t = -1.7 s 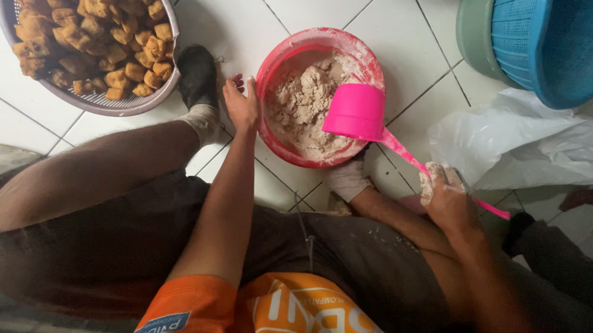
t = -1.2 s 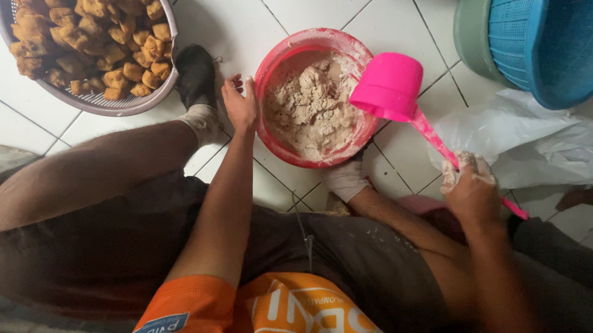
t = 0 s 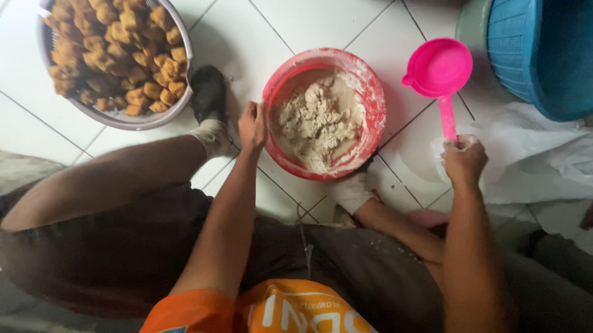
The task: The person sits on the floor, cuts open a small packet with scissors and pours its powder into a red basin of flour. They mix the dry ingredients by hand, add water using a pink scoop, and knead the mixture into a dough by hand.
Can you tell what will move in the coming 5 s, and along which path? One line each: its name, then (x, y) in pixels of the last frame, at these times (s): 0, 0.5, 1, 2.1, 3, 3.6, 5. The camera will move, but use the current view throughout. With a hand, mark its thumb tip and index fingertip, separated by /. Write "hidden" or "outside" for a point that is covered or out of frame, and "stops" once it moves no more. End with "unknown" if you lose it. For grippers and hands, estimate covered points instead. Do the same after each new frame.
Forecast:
pink long-handled scoop: (441, 81) (430, 85) (438, 92) (456, 115) stops
red plastic basin: (323, 114) (334, 111) (319, 114) (325, 126) (330, 124) (326, 123) (322, 110)
flour dough: (318, 117) (318, 117) (318, 117) (314, 134) (322, 135) (320, 131) (318, 122)
left hand: (262, 98)/(260, 109) (284, 99)/(272, 103) (263, 101)/(254, 104) (265, 122)/(261, 129) (274, 119)/(267, 126) (265, 121)/(261, 128) (273, 146)/(270, 150)
right hand: (446, 141)/(452, 139) (418, 132)/(419, 135) (426, 139)/(434, 142) (322, 147)/(337, 110) (328, 164)/(335, 133) (340, 139)/(357, 109) (359, 132)/(366, 131)

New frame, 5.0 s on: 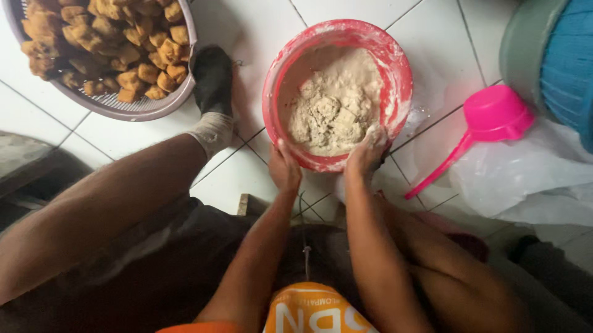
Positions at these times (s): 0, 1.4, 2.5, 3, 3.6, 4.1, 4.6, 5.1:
red plastic basin: (337, 95) (324, 94) (334, 87) (338, 104) (340, 103) (340, 104) stops
flour dough: (332, 108) (324, 92) (323, 93) (326, 105) (329, 105) (329, 105) (332, 102) (330, 110)
left hand: (281, 134)/(277, 136) (249, 78)/(249, 91) (257, 82)/(257, 92) (270, 82)/(267, 92) (273, 81)/(268, 89) (275, 80)/(269, 88) (277, 85)/(272, 91) (275, 92)/(270, 97)
right hand: (376, 126)/(382, 123) (317, 116)/(320, 103) (304, 72)/(317, 51) (313, 121)/(326, 99) (323, 118)/(344, 81) (332, 121)/(339, 101) (324, 129)/(351, 109) (342, 104)/(360, 82)

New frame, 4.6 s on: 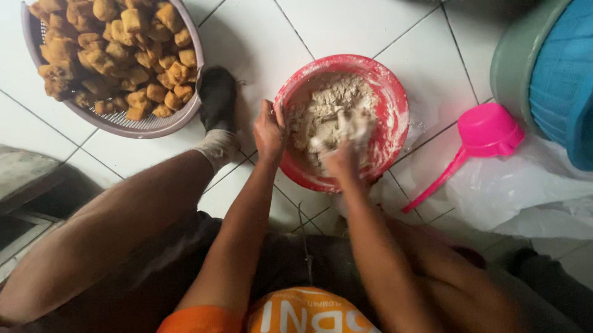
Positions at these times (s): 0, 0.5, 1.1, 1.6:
left hand: (279, 103)/(274, 109) (277, 110)/(273, 115) (275, 141)/(275, 146) (273, 144)/(272, 151)
right hand: (324, 144)/(350, 125) (341, 120)/(359, 100) (371, 137)/(381, 127) (362, 106)/(364, 103)

